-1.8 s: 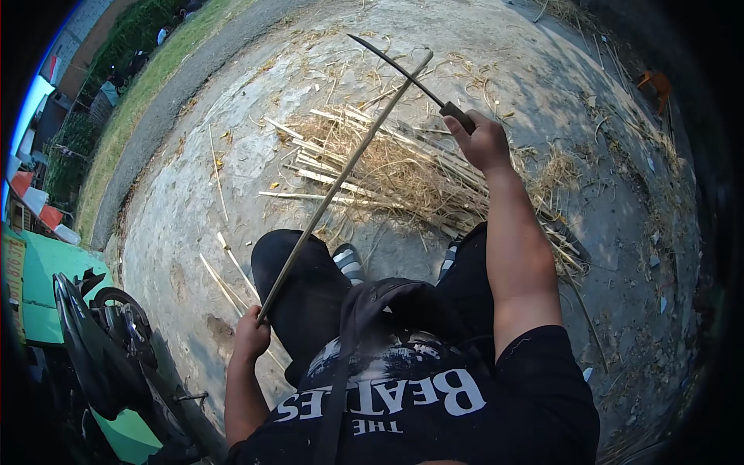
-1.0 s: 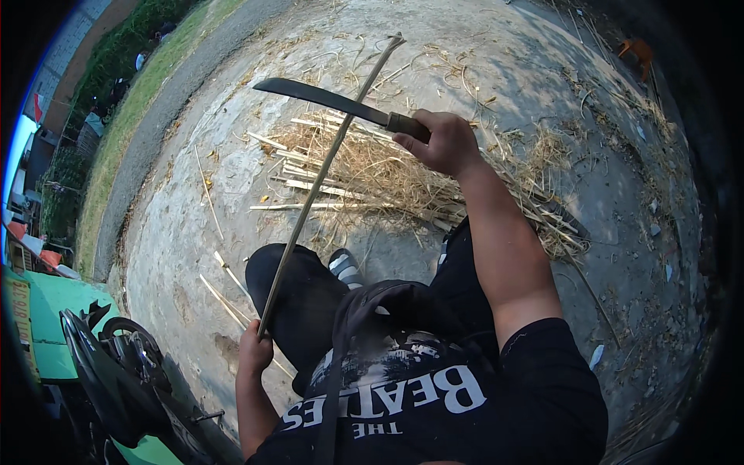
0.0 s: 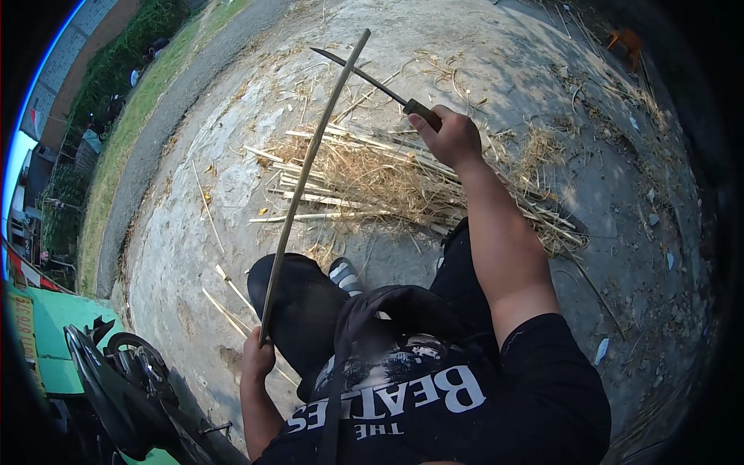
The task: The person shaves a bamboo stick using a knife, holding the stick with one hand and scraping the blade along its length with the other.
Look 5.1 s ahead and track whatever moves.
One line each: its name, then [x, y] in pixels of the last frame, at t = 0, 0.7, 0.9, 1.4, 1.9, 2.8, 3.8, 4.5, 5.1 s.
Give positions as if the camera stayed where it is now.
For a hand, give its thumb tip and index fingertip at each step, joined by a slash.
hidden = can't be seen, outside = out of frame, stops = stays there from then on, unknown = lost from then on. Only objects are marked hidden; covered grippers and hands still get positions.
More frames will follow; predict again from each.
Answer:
long bamboo stick: [300, 186] [306, 208] [297, 203] [302, 205] [305, 209] [298, 208] [304, 205] [302, 208] [313, 208]
large knife with wooden handle: [379, 85] [367, 87] [296, 185] [298, 196] [294, 226] [296, 212] [307, 172] [292, 190] [290, 225]
left hand: [267, 335]/[270, 335] [277, 346]/[273, 356] [282, 347]/[279, 357] [270, 343]/[274, 359] [268, 344]/[274, 362] [266, 343]/[279, 359] [272, 336]/[274, 348] stops
right hand: [411, 119]/[431, 127] [402, 125]/[421, 132] [351, 198]/[377, 178] [345, 209]/[365, 190] [342, 220]/[359, 200] [341, 219]/[360, 199] [352, 194]/[371, 184] [340, 210]/[357, 195] [341, 228]/[356, 208]

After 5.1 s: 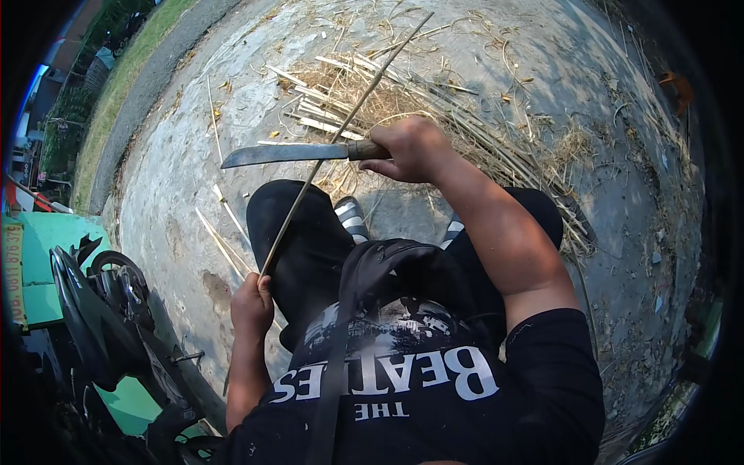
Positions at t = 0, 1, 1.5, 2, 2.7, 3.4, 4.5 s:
long bamboo stick: [335, 138] [333, 132] [327, 136] [326, 144] [322, 147] [318, 140] [313, 147]
large knife with wooden handle: [308, 151] [309, 138] [339, 96] [321, 133] [327, 129] [309, 142] [295, 168]
left hand: [267, 274]/[260, 289] [265, 273]/[260, 287] [264, 268]/[262, 282] [277, 278]/[264, 289] [286, 276]/[258, 278] [275, 263]/[260, 270] [288, 265]/[267, 263]
right hand: [365, 165]/[385, 148] [368, 159]/[387, 143] [378, 131]/[401, 125] [371, 154]/[395, 140] [371, 151]/[395, 141] [364, 159]/[385, 144] [351, 177]/[367, 155]

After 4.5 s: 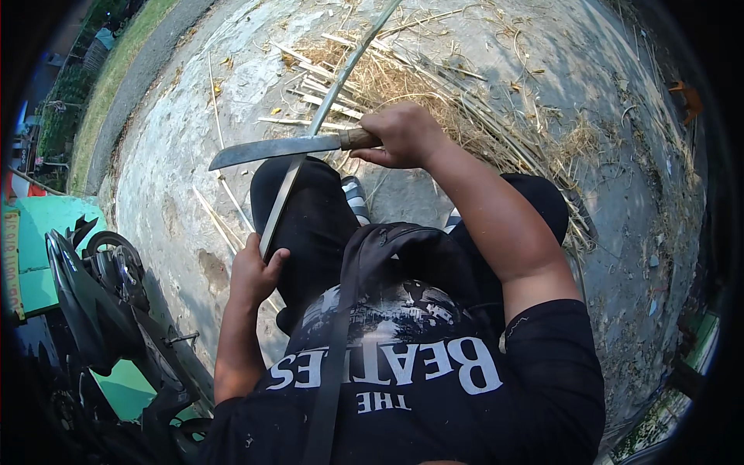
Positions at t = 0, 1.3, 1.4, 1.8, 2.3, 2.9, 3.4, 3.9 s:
long bamboo stick: [317, 123] [319, 119] [333, 111] [323, 109] [328, 106] [333, 107] stops
large knife with wooden handle: [299, 144] [305, 114] [383, 42] [319, 97] [308, 119] [325, 90] [317, 111] [351, 67]
right hand: [357, 155]/[375, 134] [364, 135]/[390, 121] [401, 85]/[421, 88] [376, 122]/[398, 109] [372, 132]/[392, 118] [370, 130]/[392, 117] [370, 138]/[386, 125] [383, 109]/[407, 105]

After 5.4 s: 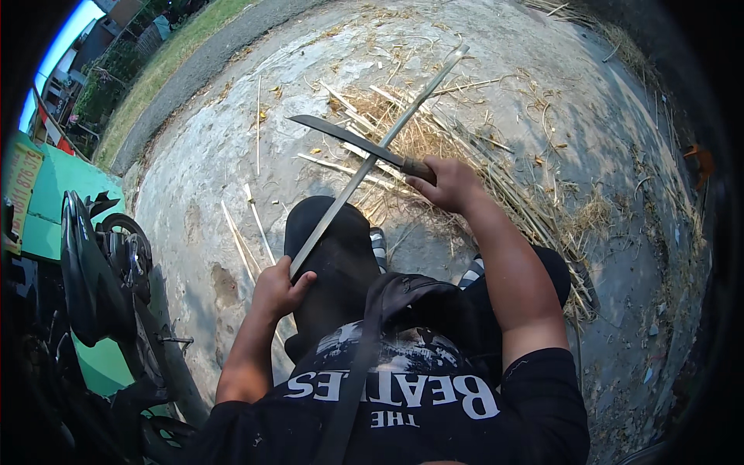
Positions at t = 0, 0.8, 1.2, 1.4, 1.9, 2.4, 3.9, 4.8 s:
long bamboo stick: [377, 152] [373, 150] [374, 157] [368, 152] [370, 149] [367, 156] [367, 161] [382, 168]
large knife with wooden handle: [365, 144] [343, 165] [378, 133] [336, 180] [338, 183] [335, 186] [329, 204] [348, 202]
left hand: [315, 274]/[289, 275] [313, 275]/[287, 278] [309, 269]/[287, 275] [307, 270]/[286, 277] [305, 270]/[285, 279] [299, 267]/[283, 277] [317, 282]/[288, 270] [325, 282]/[290, 276]
right hand: [406, 185]/[427, 178] [389, 199]/[412, 191] [410, 176]/[429, 172] [392, 196]/[413, 185] [390, 200]/[412, 187] [388, 202]/[409, 190] [381, 212]/[404, 198] [401, 215]/[417, 198]

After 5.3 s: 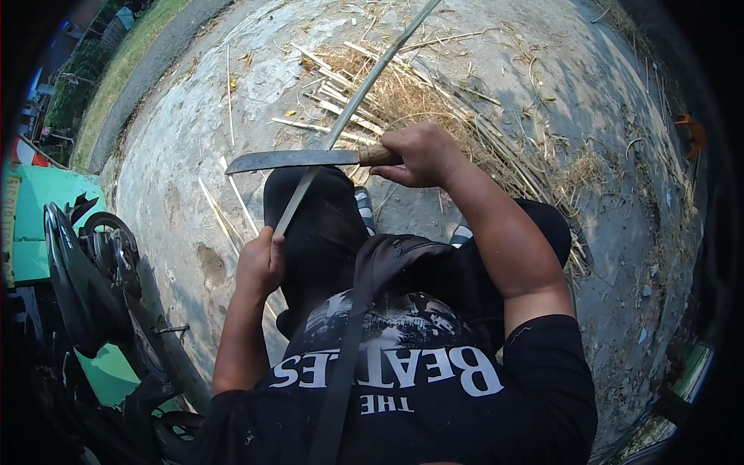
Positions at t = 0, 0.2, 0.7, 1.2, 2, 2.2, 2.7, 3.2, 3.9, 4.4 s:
long bamboo stick: [348, 113] [333, 116] [352, 112] [354, 114] [357, 117] [361, 111] [353, 117] [355, 119] [347, 108] [311, 163]
large knife with wooden handle: [314, 157] [306, 163] [322, 158] [459, 33] [388, 70] [449, 37] [389, 61] [428, 51] [397, 51] [368, 93]
left hand: [283, 234]/[272, 248] [276, 235]/[270, 251] [281, 234]/[272, 248] [286, 243]/[270, 253] [287, 243]/[266, 251] [286, 243]/[265, 250] [289, 245]/[265, 252] [290, 243]/[265, 251] [288, 244]/[266, 252] [264, 301]/[264, 296]
right hand: [374, 173]/[393, 154] [369, 176]/[392, 156] [385, 168]/[403, 150] [463, 82]/[475, 96] [427, 119]/[447, 115] [455, 90]/[469, 99] [416, 105]/[433, 110] [431, 98]/[444, 105] [421, 101]/[440, 108] [406, 128]/[432, 128]

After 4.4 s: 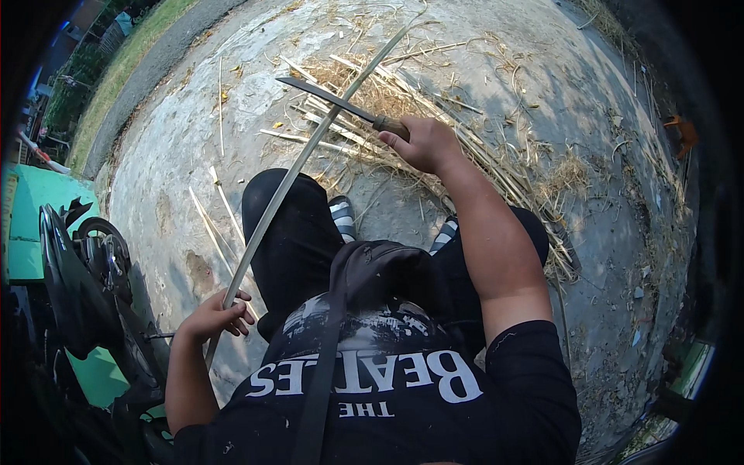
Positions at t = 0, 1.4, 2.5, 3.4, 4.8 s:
long bamboo stick: [293, 172] [328, 134] [334, 126] [338, 115] [339, 128]
large knife with wooden handle: [345, 105] [287, 168] [307, 141] [343, 90] [297, 161]
left hand: [246, 303]/[247, 300] [252, 268]/[254, 287] stops
right hand: [381, 137]/[408, 137] [347, 181]/[373, 162] [377, 148]/[389, 139] [388, 132]/[398, 101] [367, 160]/[371, 151]

